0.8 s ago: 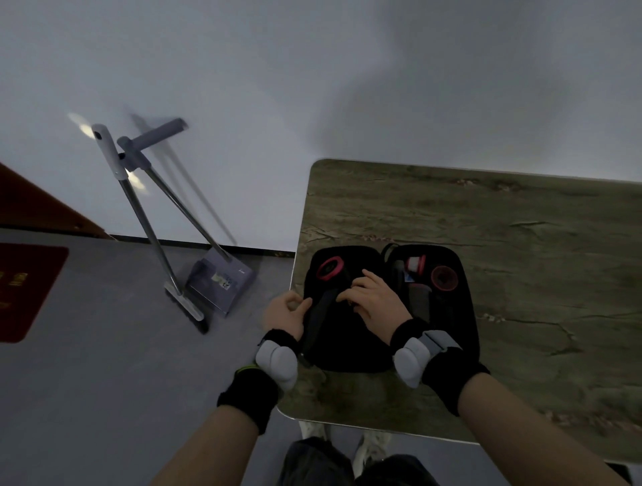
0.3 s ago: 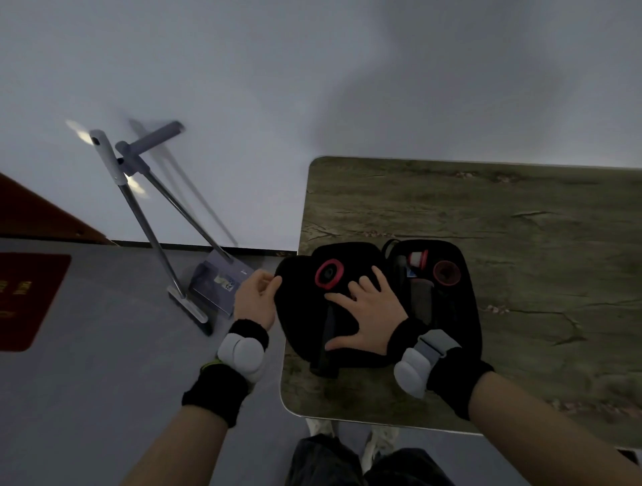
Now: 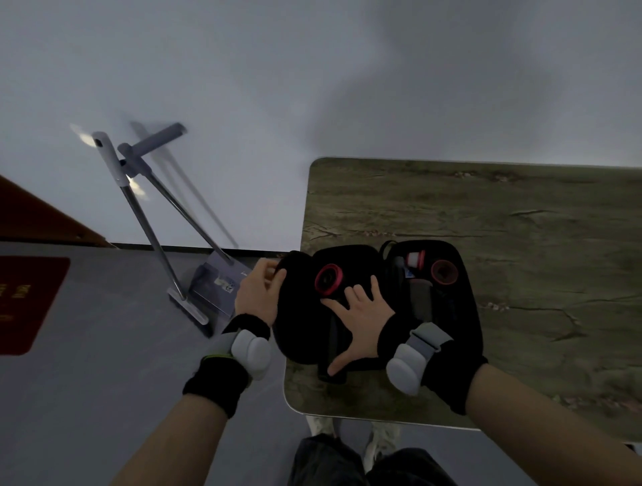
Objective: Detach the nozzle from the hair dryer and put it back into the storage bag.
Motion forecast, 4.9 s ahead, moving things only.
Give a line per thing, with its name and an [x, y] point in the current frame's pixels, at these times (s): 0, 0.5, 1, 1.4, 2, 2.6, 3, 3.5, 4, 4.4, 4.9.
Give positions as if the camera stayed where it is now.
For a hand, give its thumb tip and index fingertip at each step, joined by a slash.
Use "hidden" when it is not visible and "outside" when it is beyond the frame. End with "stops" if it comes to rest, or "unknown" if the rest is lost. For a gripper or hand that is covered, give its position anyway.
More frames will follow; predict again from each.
black zippered storage case: [386, 307] [383, 306] [385, 305] [392, 307] [393, 307] [385, 287] [402, 280] [388, 266] stops
black hair dryer with red ring: [332, 292] [338, 281] [346, 286] hidden hidden hidden hidden hidden hidden hidden hidden
left hand: [286, 271]/[281, 270] [290, 298]/[284, 276] [281, 292]/[274, 271] [331, 298]/[323, 280] [360, 318]/[315, 288] [350, 277]/[354, 255] [403, 284]/[377, 241] [389, 279]/[333, 236] [388, 278]/[327, 241] stops
right hand: [327, 369]/[324, 294] [336, 321]/[328, 287] [338, 328]/[347, 320] [403, 295]/[396, 292] [454, 313]/[459, 292] [424, 287]/[425, 265] [453, 304]/[445, 310] [440, 300]/[433, 294] [408, 333]/[409, 320] [405, 330]/[408, 343] [459, 285]/[464, 292]

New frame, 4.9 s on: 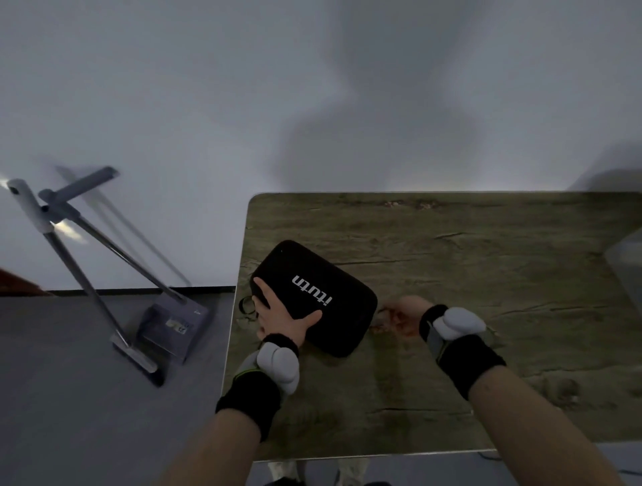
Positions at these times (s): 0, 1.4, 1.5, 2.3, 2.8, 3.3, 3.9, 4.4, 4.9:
black zippered storage case: [314, 298] [336, 310] [332, 311] [333, 317] [332, 318] [334, 318] [335, 317] [317, 312] [316, 315]
left hand: [320, 310]/[254, 276] [327, 322]/[315, 271] [319, 321]/[315, 267] [317, 326]/[327, 274] [311, 325]/[323, 276] [322, 325]/[325, 275] [322, 318]/[308, 284] [319, 324]/[290, 295] [289, 297]/[276, 282]
right hand: [386, 309]/[388, 316] [394, 291]/[397, 297] [391, 301]/[396, 308] [402, 296]/[401, 302] [347, 252]/[351, 249] [344, 258]/[345, 254] [361, 255]/[352, 263] [333, 277]/[345, 267] [337, 270]/[349, 257]

